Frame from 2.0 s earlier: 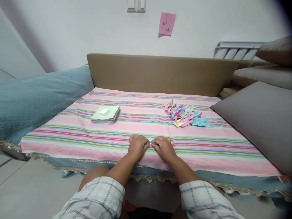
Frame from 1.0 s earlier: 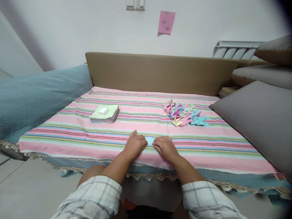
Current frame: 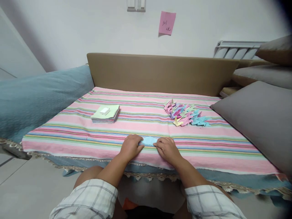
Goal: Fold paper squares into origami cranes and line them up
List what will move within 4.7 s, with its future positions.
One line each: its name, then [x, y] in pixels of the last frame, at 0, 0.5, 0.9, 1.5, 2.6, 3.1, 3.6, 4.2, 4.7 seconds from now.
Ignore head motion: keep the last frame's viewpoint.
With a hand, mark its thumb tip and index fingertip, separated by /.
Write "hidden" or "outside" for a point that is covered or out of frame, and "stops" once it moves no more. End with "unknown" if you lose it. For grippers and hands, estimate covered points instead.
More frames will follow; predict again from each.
left hand: [143, 145]/[143, 141] [147, 145]/[151, 144] [148, 147]/[151, 145] [148, 145]/[151, 141] [150, 142]/[149, 143] [150, 143]/[149, 144] [148, 144]/[149, 145] [146, 146]/[148, 147] [147, 149]/[151, 146]
right hand: [156, 145]/[154, 146] [156, 146]/[154, 145] [164, 144]/[162, 146] [153, 145]/[151, 143] [152, 143]/[153, 144] [152, 143]/[153, 144] [153, 144]/[153, 145] [156, 147]/[150, 146] [157, 147]/[154, 147]

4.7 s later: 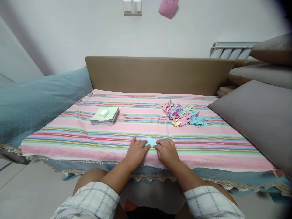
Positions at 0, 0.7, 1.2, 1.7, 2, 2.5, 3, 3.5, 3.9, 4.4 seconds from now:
left hand: [146, 150]/[150, 146] [144, 149]/[148, 147] [146, 146]/[145, 146] [147, 144]/[148, 144] [148, 144]/[147, 140] [149, 140]/[147, 134] [140, 140]/[139, 132] [145, 144]/[149, 138] [147, 141]/[148, 140] [143, 143]/[149, 139]
right hand: [157, 147]/[153, 148] [158, 147]/[153, 147] [156, 146]/[154, 148] [152, 146]/[151, 144] [152, 144]/[150, 143] [153, 138]/[150, 139] [153, 141]/[150, 140] [152, 139]/[150, 138] [152, 142]/[147, 142] [152, 139]/[150, 141]

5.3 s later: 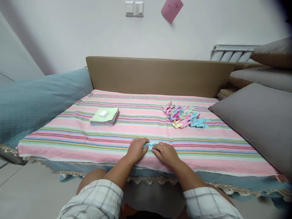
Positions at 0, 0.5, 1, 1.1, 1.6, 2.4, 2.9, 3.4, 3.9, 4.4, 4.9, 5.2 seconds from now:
left hand: [147, 147]/[150, 143] [148, 148]/[150, 143] [148, 148]/[149, 143] [148, 148]/[149, 144] [148, 148]/[149, 146] [145, 149]/[150, 148] [142, 148]/[150, 149] [142, 152]/[147, 152] [148, 161]/[153, 149] [143, 156]/[145, 148] [148, 158]/[153, 144] [150, 161]/[154, 146]
right hand: [153, 150]/[153, 150] [153, 148]/[154, 150] [153, 145]/[152, 142] [153, 145]/[151, 144] [153, 149]/[151, 147] [152, 148]/[151, 149] [154, 150]/[151, 149] [157, 152]/[154, 150] [158, 151]/[156, 147] [150, 161]/[149, 146] [151, 160]/[149, 146] [153, 161]/[153, 145]

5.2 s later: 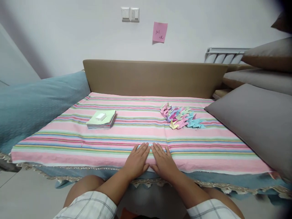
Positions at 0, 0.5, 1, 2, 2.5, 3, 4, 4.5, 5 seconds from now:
left hand: [148, 163]/[151, 148] [147, 163]/[150, 147] [146, 161]/[145, 147] [146, 156]/[149, 151] [146, 151]/[148, 150] [146, 148]/[145, 149] [145, 146]/[144, 149] [145, 146]/[147, 140] [145, 147]/[148, 142]
right hand: [151, 164]/[151, 147] [148, 161]/[149, 148] [148, 159]/[147, 149] [154, 154]/[149, 149] [151, 150]/[150, 150] [150, 147]/[151, 148] stops

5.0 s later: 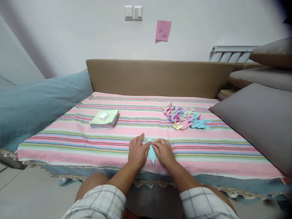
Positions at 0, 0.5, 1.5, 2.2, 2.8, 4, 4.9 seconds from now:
light blue origami paper: [151, 151] [152, 151] [151, 150] [152, 149] [153, 153] [151, 145] [151, 145]
left hand: [148, 147]/[151, 142] [148, 150]/[150, 144] [150, 144]/[144, 141] [151, 144]/[150, 141] [151, 159]/[153, 152] [151, 150]/[149, 149] [151, 150]/[153, 147]
right hand: [154, 146]/[152, 144] [154, 145]/[152, 141] [152, 145]/[152, 143] [154, 145]/[151, 142] [155, 149]/[152, 148] [155, 147]/[156, 151] [154, 146]/[157, 151]

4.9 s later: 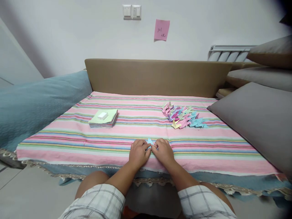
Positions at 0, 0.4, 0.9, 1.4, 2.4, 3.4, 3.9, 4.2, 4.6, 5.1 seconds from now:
light blue origami paper: [150, 144] [150, 143] [150, 144] [150, 144] [151, 144] [152, 142] [154, 136] [147, 136] stops
left hand: [150, 149]/[151, 146] [150, 148]/[152, 145] [151, 149]/[150, 146] [151, 149]/[150, 144] [151, 149]/[150, 148] [152, 146]/[150, 144] [155, 138]/[148, 136] [150, 136]/[144, 134] [146, 129]/[145, 133] [146, 131]/[145, 135]
right hand: [153, 145]/[156, 149] [153, 146]/[151, 143] [153, 146]/[150, 142] [154, 146]/[150, 142] [155, 145]/[153, 140] [155, 144]/[153, 142] [158, 138]/[159, 135] [152, 137]/[152, 137] [151, 134]/[151, 131] [151, 135]/[151, 133]

